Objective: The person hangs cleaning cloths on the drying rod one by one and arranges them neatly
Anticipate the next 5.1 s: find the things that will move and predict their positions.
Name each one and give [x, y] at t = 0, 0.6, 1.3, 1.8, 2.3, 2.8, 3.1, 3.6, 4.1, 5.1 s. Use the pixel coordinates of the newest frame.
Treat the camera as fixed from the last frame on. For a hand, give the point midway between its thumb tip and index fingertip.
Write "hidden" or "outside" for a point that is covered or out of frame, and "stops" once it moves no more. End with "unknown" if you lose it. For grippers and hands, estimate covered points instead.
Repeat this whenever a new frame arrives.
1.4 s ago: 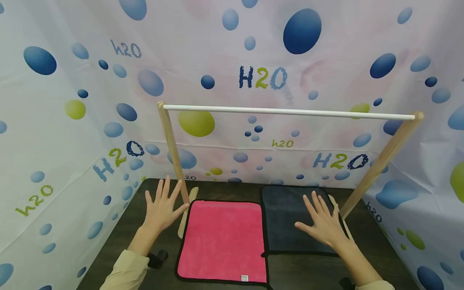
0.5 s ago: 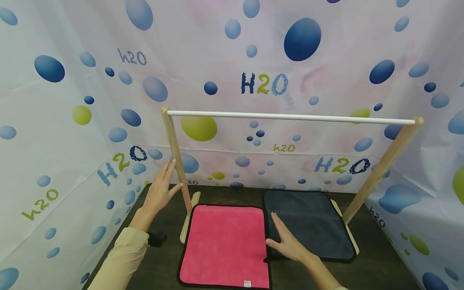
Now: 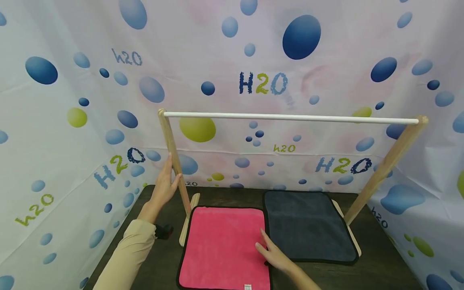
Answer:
pink cleaning cloth: [225, 246] [225, 246] [225, 246] [225, 247] [224, 246] [223, 247] [220, 246] [226, 243] [232, 239] [243, 195]
right hand: [258, 236] [259, 242] [263, 238] [256, 241] [257, 241] [257, 236] [249, 226] [242, 214] [240, 206] [243, 163]

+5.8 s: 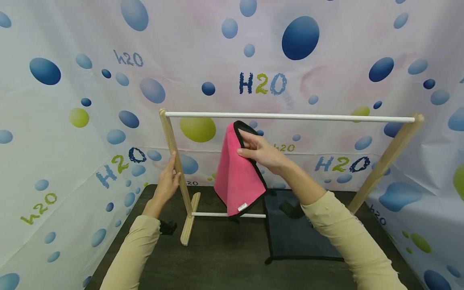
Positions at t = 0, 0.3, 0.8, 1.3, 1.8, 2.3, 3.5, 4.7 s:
pink cleaning cloth: [238, 173] [230, 168] [227, 139] [242, 130] [245, 130] stops
left hand: [177, 162] [176, 162] [176, 163] [176, 163] [177, 163] [177, 162] [174, 165] [217, 174]
right hand: [235, 139] [227, 131] [237, 93] [256, 79] [261, 84] stops

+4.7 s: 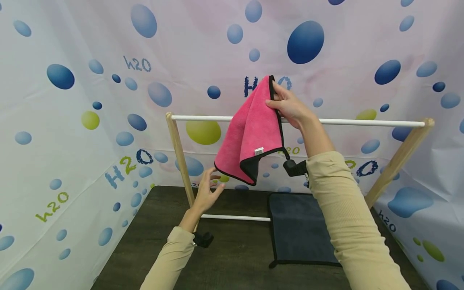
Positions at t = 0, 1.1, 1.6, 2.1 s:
pink cleaning cloth: [252, 134] [242, 135] [233, 131] [225, 100]
left hand: [220, 176] [205, 155] [187, 126] [169, 92]
right hand: [265, 89] [265, 88] [271, 80] [279, 66]

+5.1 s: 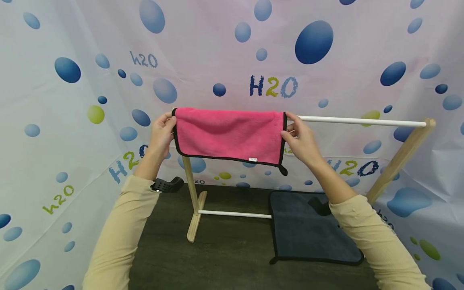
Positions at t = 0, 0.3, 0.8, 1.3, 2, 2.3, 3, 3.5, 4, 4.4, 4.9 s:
left hand: [176, 115] [179, 119] [180, 127] [180, 123] [179, 129] [180, 138] [181, 160] [185, 171] stops
right hand: [284, 121] [285, 124] [288, 130] [288, 128] [287, 136] [286, 146] [289, 164] [290, 173] [295, 183] [299, 191] [313, 201]

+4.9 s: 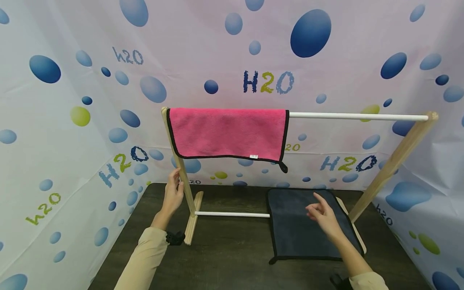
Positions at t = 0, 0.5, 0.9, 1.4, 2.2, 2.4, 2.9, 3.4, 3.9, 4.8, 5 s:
dark gray cleaning cloth: [312, 223] [312, 223] [312, 223] [312, 223] [312, 223] [312, 223] [311, 225] [310, 227] [310, 226] [312, 221] [318, 214]
right hand: [312, 199] [323, 211] [334, 217] [340, 224] [350, 227] [350, 227] unknown

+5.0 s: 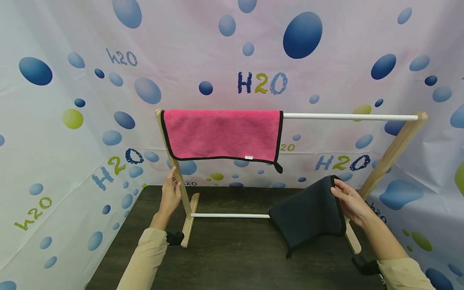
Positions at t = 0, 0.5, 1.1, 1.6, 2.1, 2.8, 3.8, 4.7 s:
dark gray cleaning cloth: [312, 213] [326, 204] [330, 200] [338, 195] [343, 189] [353, 176] [358, 137] [354, 138]
right hand: [329, 187] [343, 176] [350, 170] [361, 165] [372, 157] [385, 137] [391, 86] unknown

